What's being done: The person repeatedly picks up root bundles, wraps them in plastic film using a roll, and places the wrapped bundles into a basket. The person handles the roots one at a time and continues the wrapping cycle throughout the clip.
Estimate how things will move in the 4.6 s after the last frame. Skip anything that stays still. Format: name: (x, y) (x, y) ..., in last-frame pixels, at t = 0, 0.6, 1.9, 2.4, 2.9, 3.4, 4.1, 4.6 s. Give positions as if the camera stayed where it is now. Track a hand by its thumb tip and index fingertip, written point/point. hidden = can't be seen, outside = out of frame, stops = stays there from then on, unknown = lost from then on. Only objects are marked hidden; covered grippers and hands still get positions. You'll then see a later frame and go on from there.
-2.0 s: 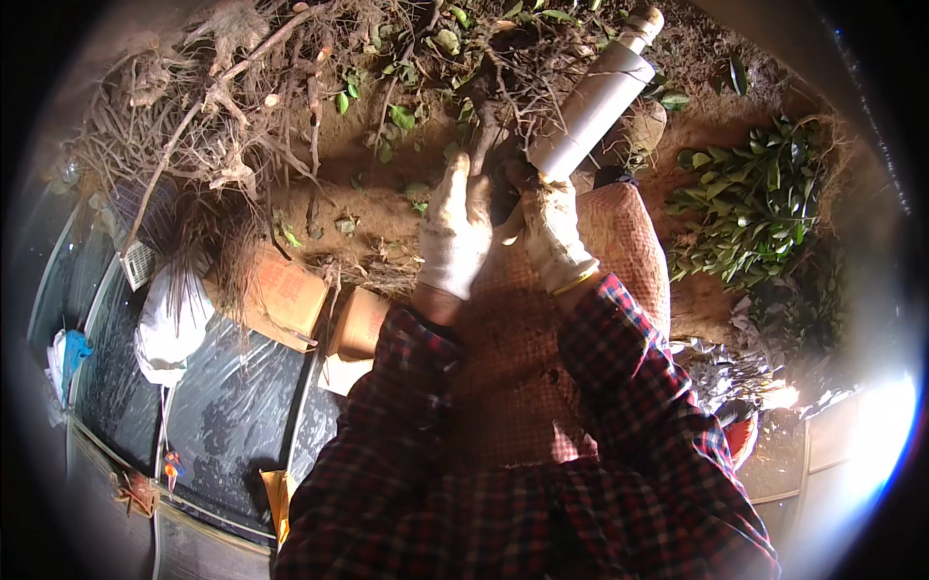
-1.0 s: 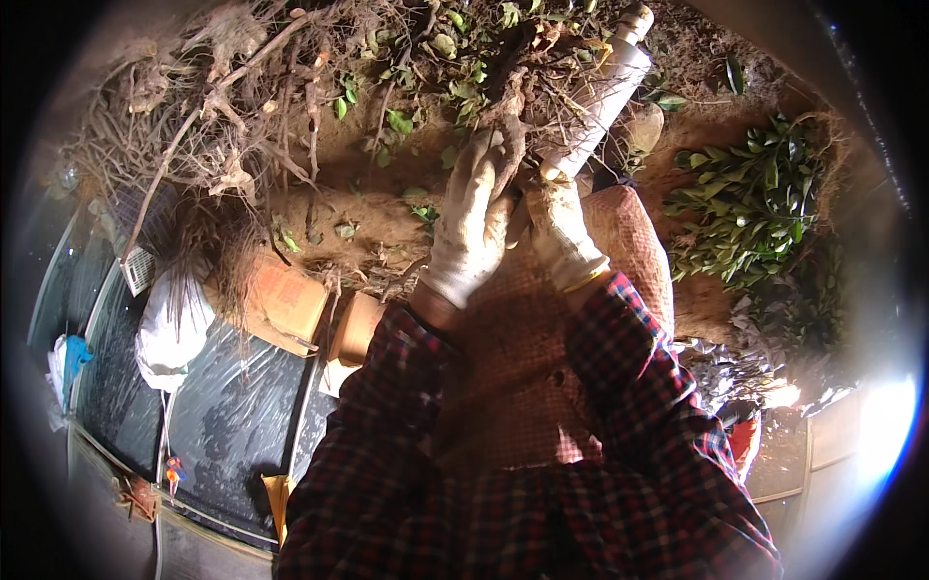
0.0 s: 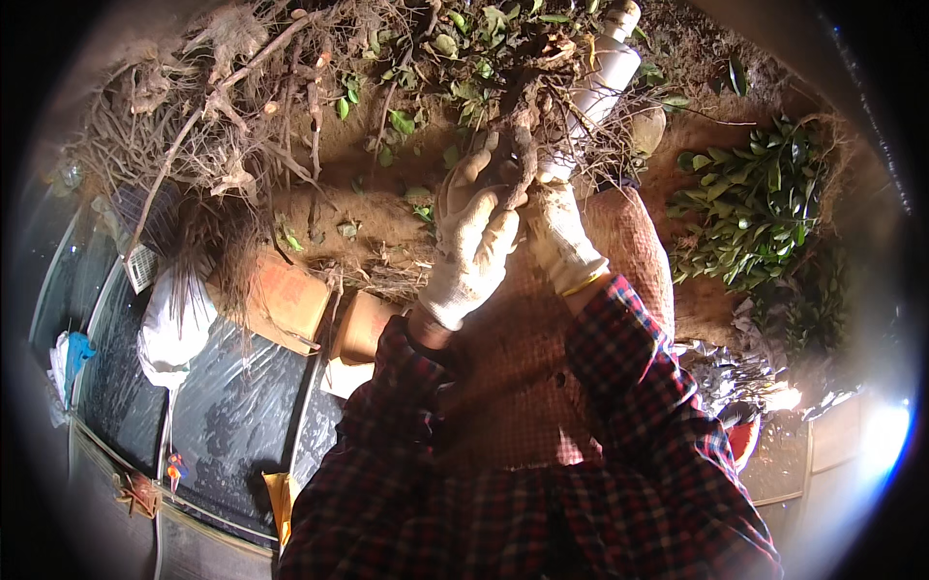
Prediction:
roll of plastic film on a wooden handle: (595, 96) (587, 97) (611, 124) (611, 130) (612, 132) (617, 120) (677, 204) (680, 286)
bare-root sapling bundle with long stems: (543, 142) (536, 146) (518, 141) (517, 144) (517, 148) (508, 159) (455, 161) (474, 177)
bare-root sapling: (524, 130) (538, 115) (468, 127) (455, 131) (463, 136) (475, 152) hidden hidden
left hand: (505, 215)/(499, 179) (519, 212)/(479, 159) (469, 203)/(455, 181) (453, 194)/(455, 187) (474, 202)/(469, 195) (505, 227)/(474, 181) (431, 187)/(395, 155) (437, 223)/(449, 167)
right hand: (531, 168)/(519, 163) (542, 171)/(528, 163) (525, 167)/(516, 165) (518, 167)/(519, 168) (518, 170)/(522, 170) (515, 176)/(520, 173) (606, 232)/(590, 225) (642, 301)/(635, 281)

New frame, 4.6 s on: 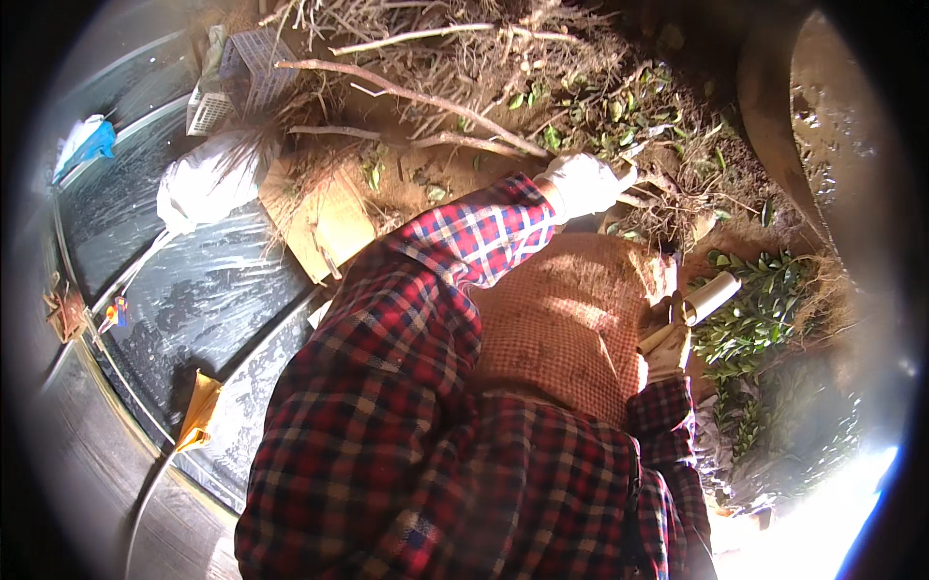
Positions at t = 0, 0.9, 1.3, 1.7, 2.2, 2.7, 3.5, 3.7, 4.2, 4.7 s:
roll of plastic film on a wooden handle: (705, 300) (719, 339) (729, 336) (674, 194) (681, 227) (689, 247) (665, 247) (655, 242) (642, 235) (631, 236)
bare-root sapling bundle with long stems: (639, 181) (650, 141) (622, 128) (649, 179) (648, 221) (649, 249) (622, 251) (613, 248) (612, 259) (604, 236)
bare-root sapling: hidden hidden hidden hidden (590, 103) (528, 48) (509, 43) hidden hidden hidden
left hand: (606, 193)/(627, 170) (626, 142)/(639, 124) (594, 155)/(581, 112) (605, 190)/(610, 162) (552, 114)/(550, 110) (475, 55)/(466, 55) (483, 31)/(475, 15) (458, 95)/(460, 88) (506, 139)/(512, 126) (556, 167)/(566, 148)
right hand: (681, 304)/(679, 291) (705, 335)/(699, 326) (705, 331)/(700, 332) (648, 214)/(630, 206) (663, 231)/(644, 211) (661, 249)/(648, 241) (643, 245)/(630, 240) (634, 243)/(624, 237) (632, 258)/(625, 246) (601, 236)/(589, 226)

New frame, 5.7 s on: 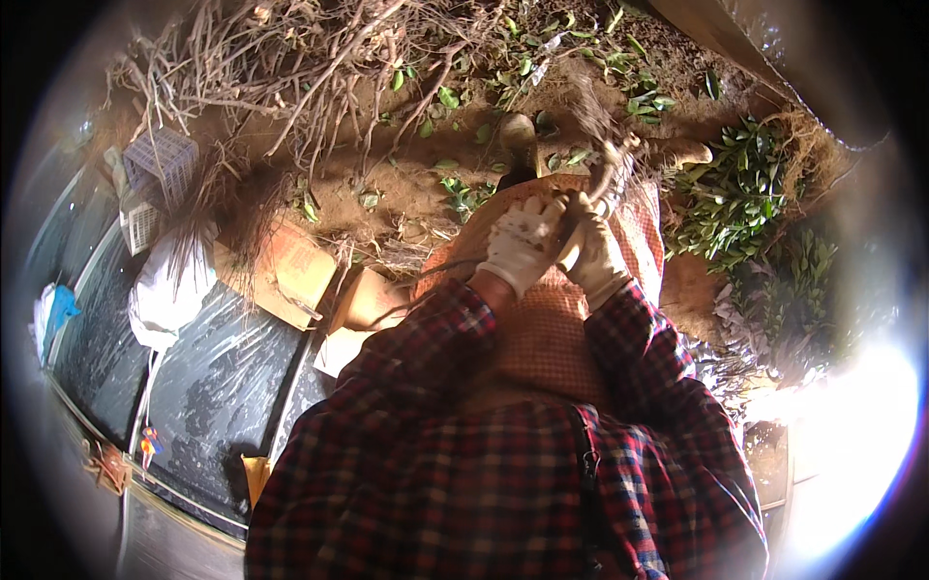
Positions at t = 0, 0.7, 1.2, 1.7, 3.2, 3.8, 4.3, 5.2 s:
roll of plastic film on a wooden handle: (615, 181) (662, 214) (665, 213) (729, 166) (725, 227) (724, 228) (838, 197) (795, 46)
bare-root sapling bundle with long stems: (588, 196) (622, 195) (635, 195) (694, 137) (786, 48) (744, 39) (728, 38) (748, 49)
left hand: (561, 231)/(558, 201) (601, 200)/(607, 176) (615, 202)/(611, 186) (642, 164)/(632, 131) (786, 56)/(772, 39) (730, 39)/(722, 20) (711, 55)/(693, 55) (736, 79)/(701, 45)
right hand: (559, 229)/(562, 203) (621, 195)/(628, 179) (636, 195)/(645, 181) (711, 201)/(699, 179) (715, 235)/(706, 222) (711, 226)/(702, 219) (813, 217)/(804, 196) (769, 52)/(760, 50)

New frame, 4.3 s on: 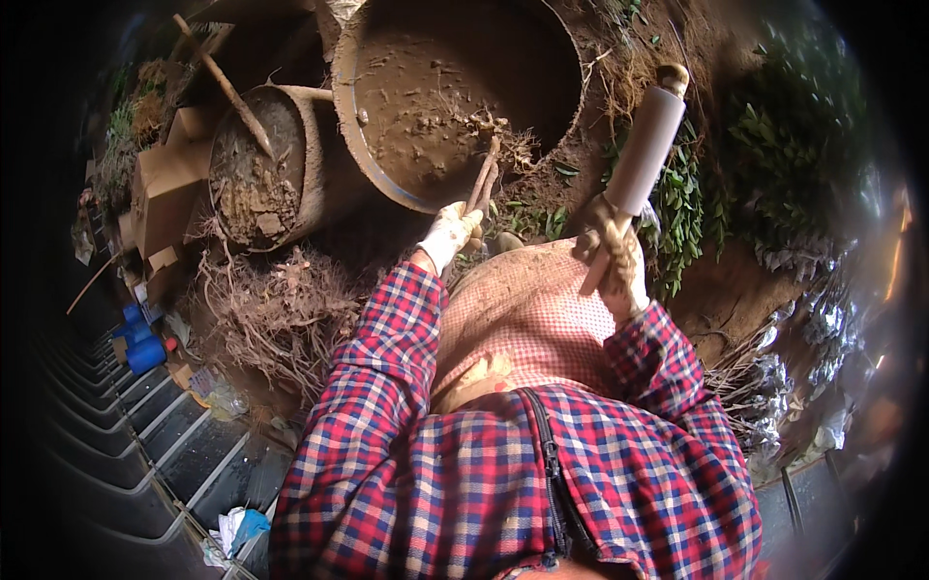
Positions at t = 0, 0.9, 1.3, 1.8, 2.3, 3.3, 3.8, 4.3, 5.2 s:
roll of plastic film on a wooden handle: (644, 149) (508, 98) (509, 89) (479, 86) (417, 106) (438, 37) (431, 171) (391, 43) (368, 97)
bare-root sapling bundle with long stems: (486, 174) (485, 180) (481, 178) (458, 151) (453, 171) (445, 167) (359, 188) (383, 188) (382, 218)
left hand: (482, 211)/(482, 217) (484, 226)/(468, 221) (468, 194)/(485, 204) (451, 185)/(471, 201) (459, 198)/(472, 197) (435, 211)/(445, 228) (342, 239)/(365, 248) (349, 242)/(348, 240) (342, 260)/(331, 251)
right hand: (613, 224)/(607, 208) (489, 162)/(501, 151) (487, 164)/(500, 145) (521, 154)/(530, 103) (487, 162)/(461, 127) (519, 37)/(509, 27) (502, 135)/(502, 131) (466, 31)/(469, 29) (451, 70)/(448, 59)

